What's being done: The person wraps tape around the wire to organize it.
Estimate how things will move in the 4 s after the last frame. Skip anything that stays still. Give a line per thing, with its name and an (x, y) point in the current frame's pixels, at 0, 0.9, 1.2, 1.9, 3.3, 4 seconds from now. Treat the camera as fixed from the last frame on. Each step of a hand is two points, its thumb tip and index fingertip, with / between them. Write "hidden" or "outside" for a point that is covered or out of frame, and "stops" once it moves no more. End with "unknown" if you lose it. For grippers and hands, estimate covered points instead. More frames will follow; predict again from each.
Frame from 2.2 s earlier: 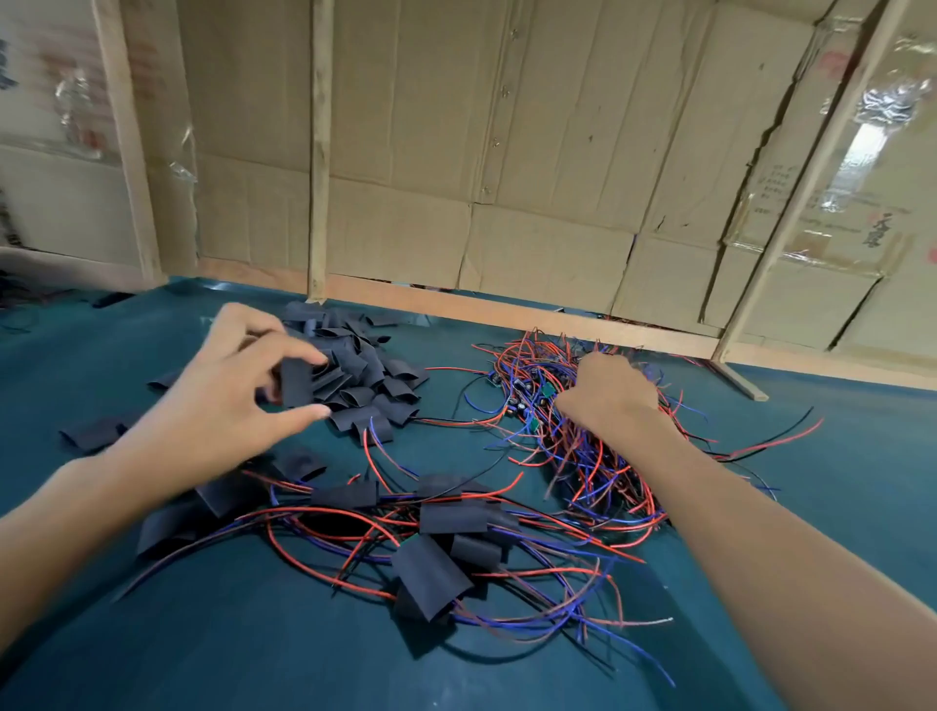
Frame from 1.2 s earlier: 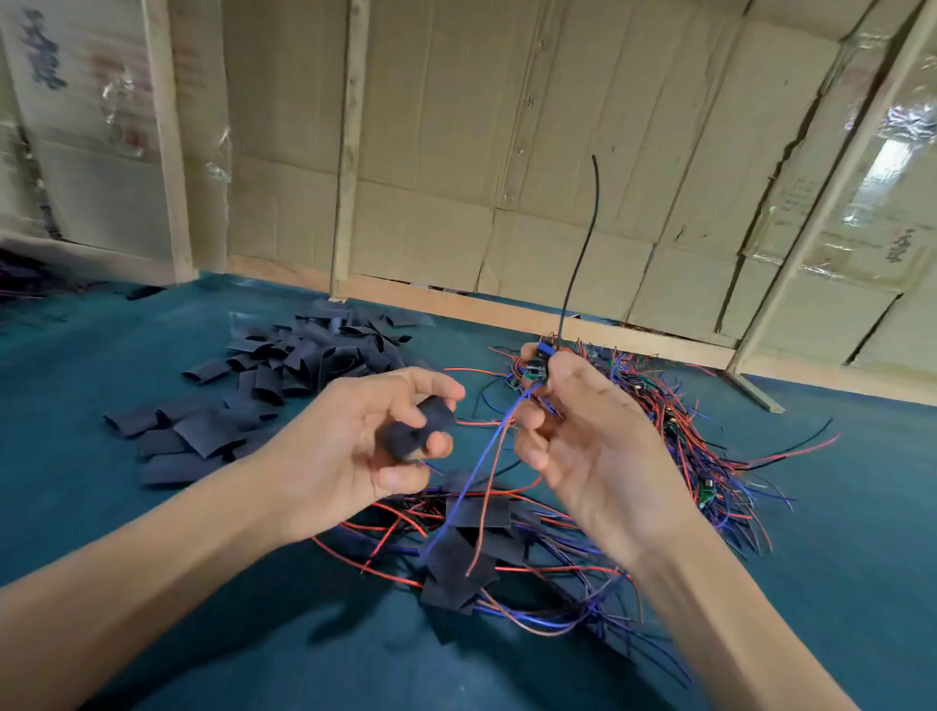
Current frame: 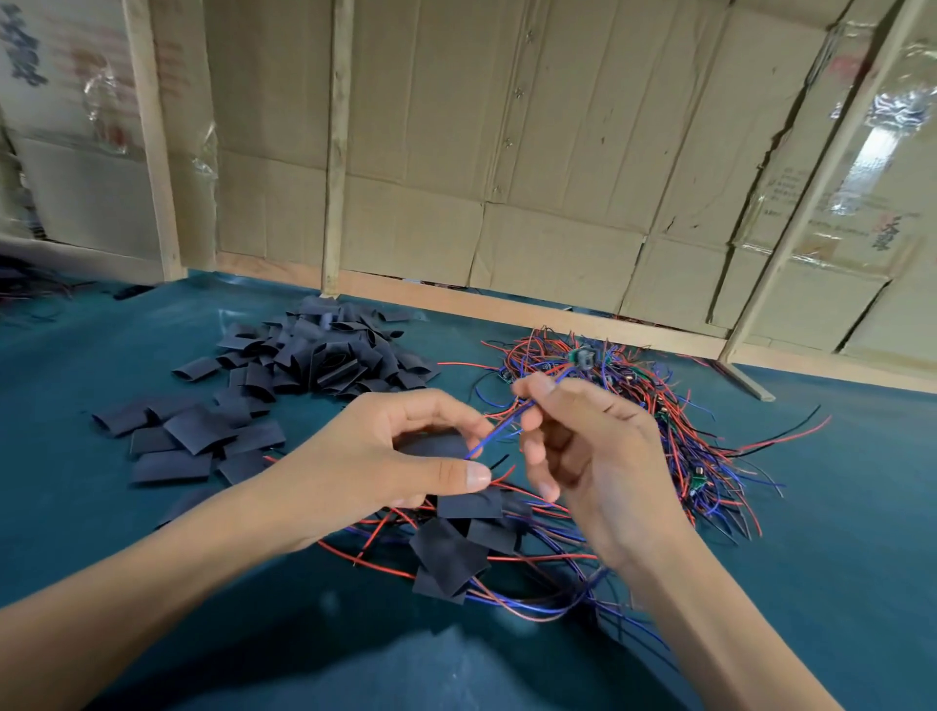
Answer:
black heat-shrink sleeve: (435, 447) (440, 436) (440, 442) (442, 446) (497, 389) (496, 395)
small circuit board with wires: (583, 359) (643, 341) (642, 336) (568, 396) (550, 375) (547, 376)
left hand: (490, 487)/(491, 447) (470, 450)/(454, 343) (467, 456)/(453, 348) (474, 476)/(489, 366) (447, 394)/(470, 384) (431, 398)/(455, 391)
right hand: (528, 391)/(512, 414) (591, 366)/(565, 383) (577, 381)/(553, 398) (492, 422)/(472, 441) (510, 409)/(499, 403) (508, 400)/(521, 382)

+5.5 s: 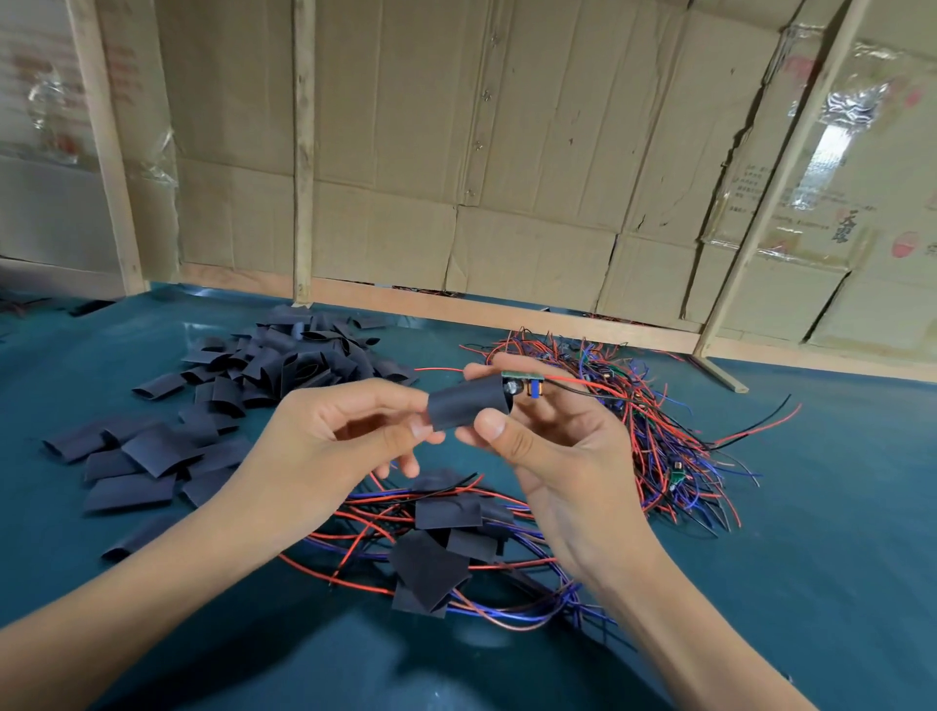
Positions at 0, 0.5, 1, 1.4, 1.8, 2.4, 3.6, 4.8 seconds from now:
black heat-shrink sleeve: (468, 402) (472, 404) (456, 419) (436, 430) (419, 424) (424, 427) (414, 422) (425, 431)
small circuit board with wires: (523, 386) (522, 386) (495, 399) (475, 403) (464, 415) (453, 426) (416, 431) (441, 427)
left hand: (430, 427)/(443, 414) (430, 438)/(449, 408) (428, 440)/(437, 401) (440, 454)/(457, 402) (419, 446)/(434, 391) (419, 452)/(432, 391) (404, 433)/(407, 362) (429, 448)/(441, 378)
right hand: (480, 421)/(484, 365) (493, 420)/(490, 400) (458, 429)/(454, 416) (500, 390)/(450, 430) (480, 419)/(471, 427) (463, 422)/(461, 429) (442, 442)/(436, 455) (481, 425)/(471, 438)

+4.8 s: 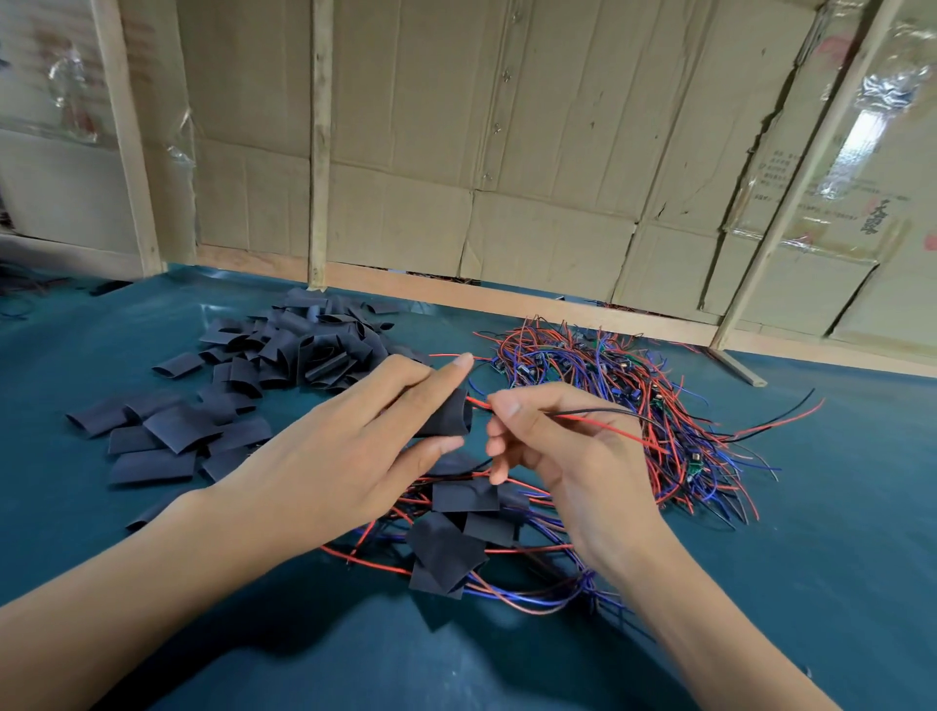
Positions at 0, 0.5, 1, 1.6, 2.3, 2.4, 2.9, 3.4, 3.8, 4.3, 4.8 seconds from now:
black heat-shrink sleeve: (445, 413) (480, 511) stops
small circuit board with wires: (461, 410) (485, 510) (476, 509) (476, 509) (476, 509) (476, 509) (476, 509) (476, 509) (476, 509) hidden hidden
black heat-shrink sleeve: hidden hidden hidden hidden hidden hidden hidden (363, 375) (375, 420) (423, 459) (425, 424)
small circuit board with wires: hidden hidden hidden (710, 375) (667, 359) (673, 356) (660, 379) (600, 420) (578, 434) (496, 457) (537, 410)
left hand: (450, 431)/(462, 361) (498, 525)/(497, 470) (249, 394)/(203, 377) (275, 365)/(260, 357) (330, 401)/(320, 362) (326, 412)/(317, 378) (345, 448)/(337, 418) (354, 412)/(389, 399) (449, 396)/(436, 402) (485, 439)/(488, 482) (453, 487)/(468, 398)
right hand: (502, 408)/(491, 422) (699, 349)/(662, 379) (609, 415)/(616, 406) (699, 360)/(689, 372) (659, 334)/(650, 321) (664, 340)/(662, 330) (619, 342)/(596, 351) (555, 400)/(543, 397) (534, 419)/(526, 416) (510, 465)/(473, 429) (533, 397)/(499, 418)

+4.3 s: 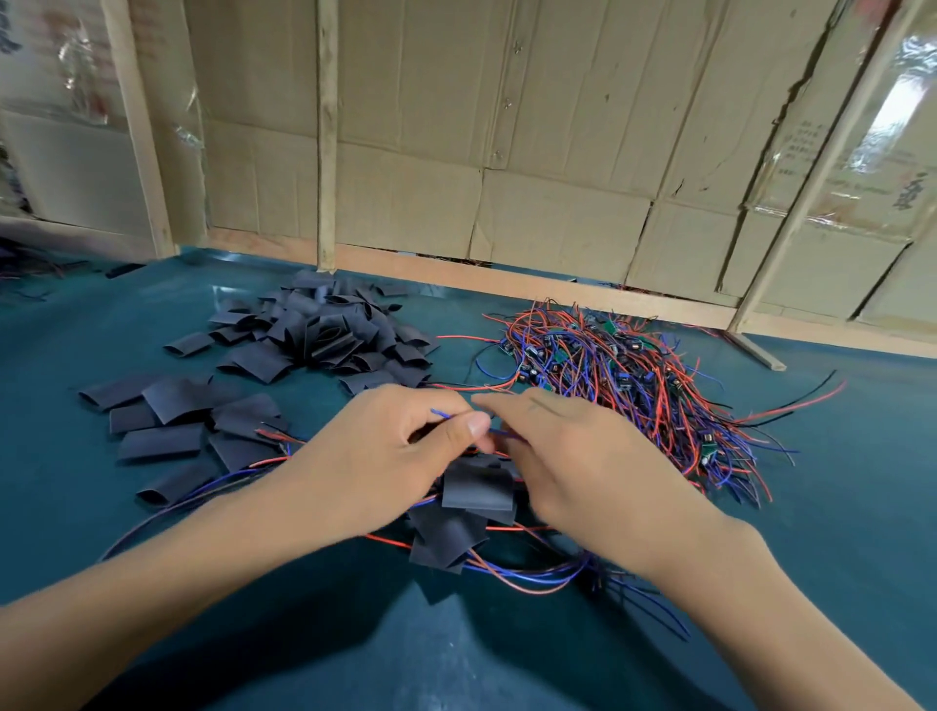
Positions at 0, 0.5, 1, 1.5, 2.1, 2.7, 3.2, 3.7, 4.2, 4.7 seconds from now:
black heat-shrink sleeve: (422, 432) (423, 398) (446, 412) (450, 418) (453, 416) (483, 423) (470, 405) (488, 410) (511, 418) (531, 417)
small circuit board with wires: (498, 434) (538, 384) (574, 417) (585, 425) (558, 421) (559, 406) (514, 405) (541, 416) (540, 434) (555, 436)
left hand: (484, 414)/(487, 457) (450, 460)/(467, 372) (485, 409)/(461, 422) (486, 447)/(465, 412) (491, 446)/(481, 403) (479, 424)/(510, 350) (464, 400)/(469, 377) (455, 392)/(459, 359) (477, 402)/(481, 381) (419, 331)/(426, 316)
right hand: (512, 442)/(475, 406) (533, 370)/(498, 393) (506, 385)/(494, 422) (510, 400)/(508, 437) (487, 418)/(496, 412) (495, 415)/(523, 407) (514, 420)/(530, 394) (483, 430)/(497, 362) (486, 427)/(495, 354) (490, 411)/(521, 404)

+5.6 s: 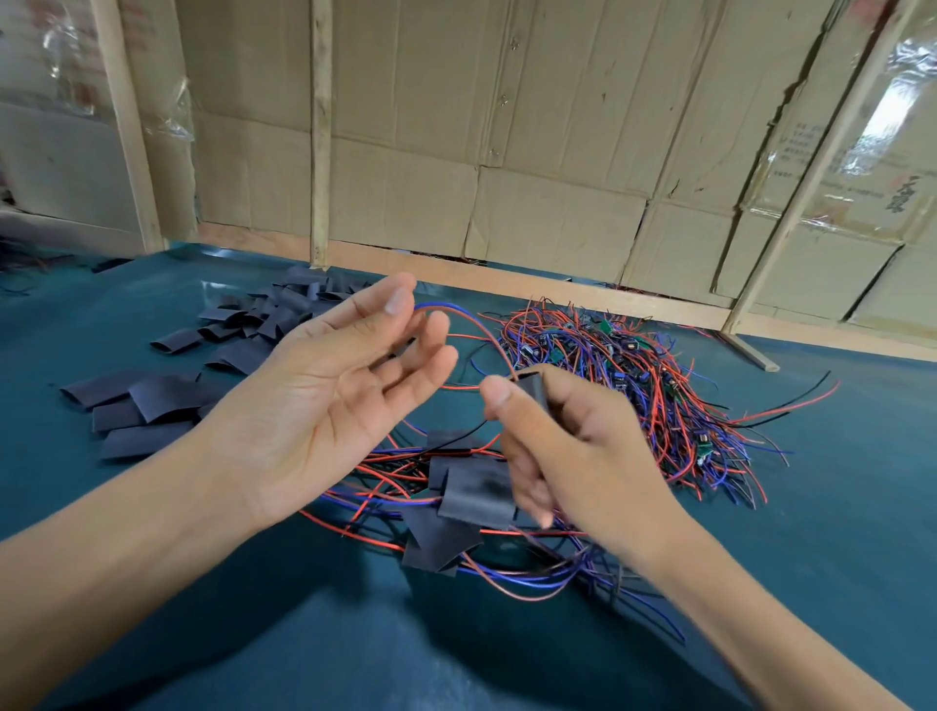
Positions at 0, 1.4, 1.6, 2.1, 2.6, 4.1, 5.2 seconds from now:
black heat-shrink sleeve: (530, 393) (513, 419) (490, 416) (492, 407) (467, 389) (479, 440) (479, 440)
small circuit board with wires: (536, 408) (529, 432) (510, 435) (518, 428) (496, 401) (479, 440) (479, 440)
left hand: (406, 304)/(417, 282) (486, 377)/(480, 397) (459, 369)/(469, 382) (482, 432)/(476, 391) (469, 424)/(467, 356) (258, 368)/(236, 330) (254, 369)/(268, 334)
right hand: (490, 384)/(514, 434) (469, 424)/(493, 474) (456, 432)/(484, 460) (468, 456)/(454, 429) (510, 408)/(507, 429) (631, 390)/(629, 373) (617, 381)/(630, 393)

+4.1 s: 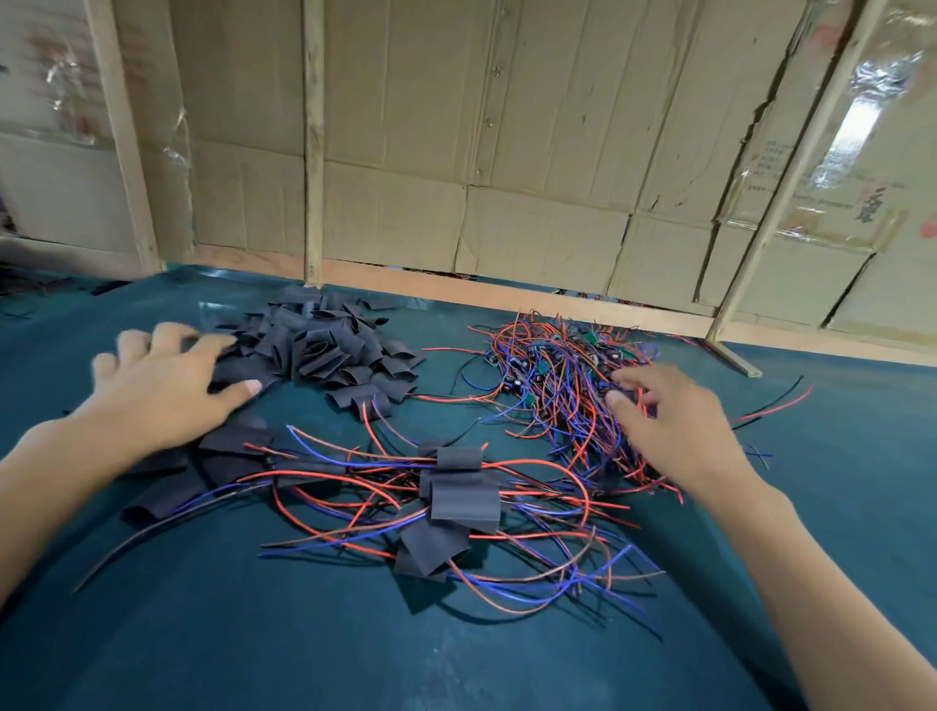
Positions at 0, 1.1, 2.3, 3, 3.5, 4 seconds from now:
black heat-shrink sleeve: hidden (262, 381) (333, 426) (351, 360) (387, 389) (405, 391)
small circuit board with wires: hidden hidden (561, 322) (558, 311) (547, 317) (455, 414)
left hand: (255, 386)/(232, 350) (251, 386)/(264, 352) (358, 430)/(353, 411) (383, 380)/(381, 337) (413, 414)/(409, 367) (408, 400)/(409, 372)
right hand: (613, 399)/(611, 383) (601, 390)/(613, 402) (555, 331)/(540, 322) (531, 339)/(530, 323) (524, 346)/(519, 331) (438, 453)/(431, 371)

